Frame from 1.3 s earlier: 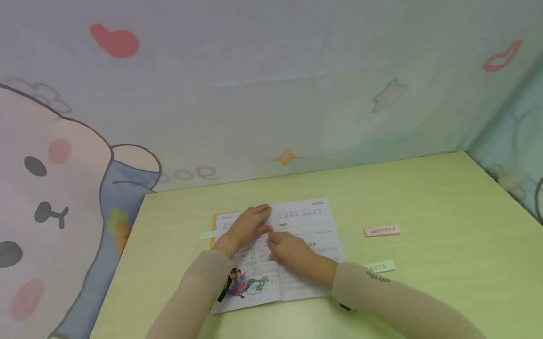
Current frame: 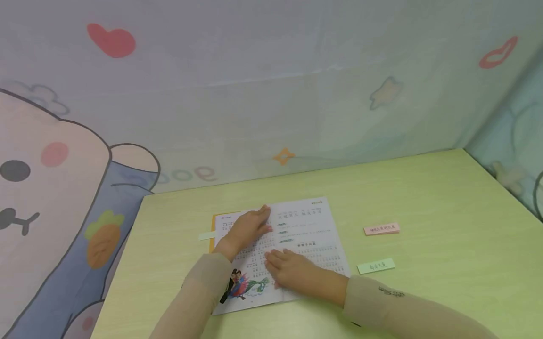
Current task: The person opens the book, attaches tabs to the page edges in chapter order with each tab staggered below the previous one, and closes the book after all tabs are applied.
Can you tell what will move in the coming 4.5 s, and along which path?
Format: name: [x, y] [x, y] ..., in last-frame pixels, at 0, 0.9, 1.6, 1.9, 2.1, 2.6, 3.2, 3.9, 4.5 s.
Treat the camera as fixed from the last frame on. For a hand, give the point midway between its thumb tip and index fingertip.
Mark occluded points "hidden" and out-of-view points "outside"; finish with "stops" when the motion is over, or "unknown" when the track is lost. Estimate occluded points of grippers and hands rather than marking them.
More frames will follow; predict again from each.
right hand: [268, 268] [269, 272] [270, 276] [270, 275] [269, 275] [270, 267] [267, 281] [268, 292] unknown

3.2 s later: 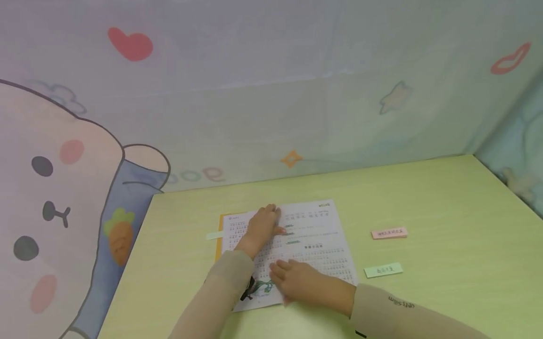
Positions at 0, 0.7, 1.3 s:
right hand: [274, 281] [275, 292] unknown

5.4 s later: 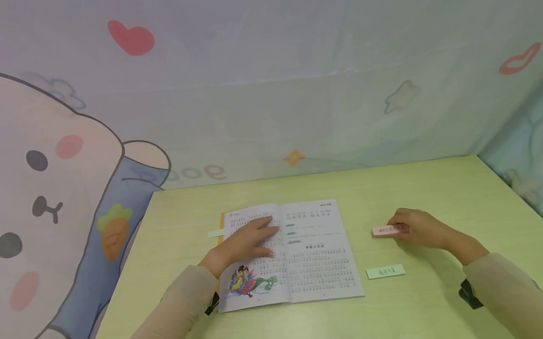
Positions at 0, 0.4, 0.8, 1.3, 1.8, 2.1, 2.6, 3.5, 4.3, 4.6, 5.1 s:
pink sticky tab pad: [390, 230] [388, 229] [385, 228] [381, 227] [377, 228] [373, 228] [366, 228] [347, 226] [332, 224] stops
left hand: [274, 237] [274, 237] [275, 237] [277, 237] [280, 235] [282, 231] [288, 226] [310, 222] [322, 223] stops
right hand: [382, 228] [381, 226] [378, 226] [374, 227] [370, 228] [367, 229] [361, 228] [343, 226] [329, 225] [326, 224] [324, 224]

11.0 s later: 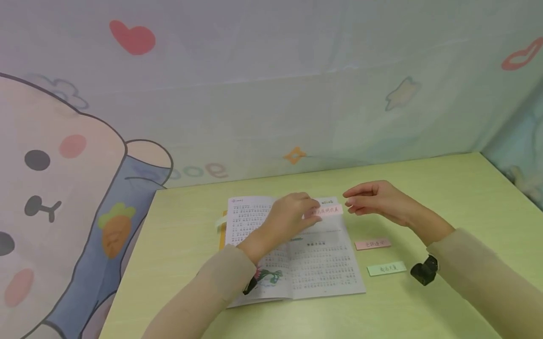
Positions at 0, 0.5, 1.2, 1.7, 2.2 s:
single pink tab with handwriting: [326, 211] [328, 205] [328, 202] [335, 203] hidden

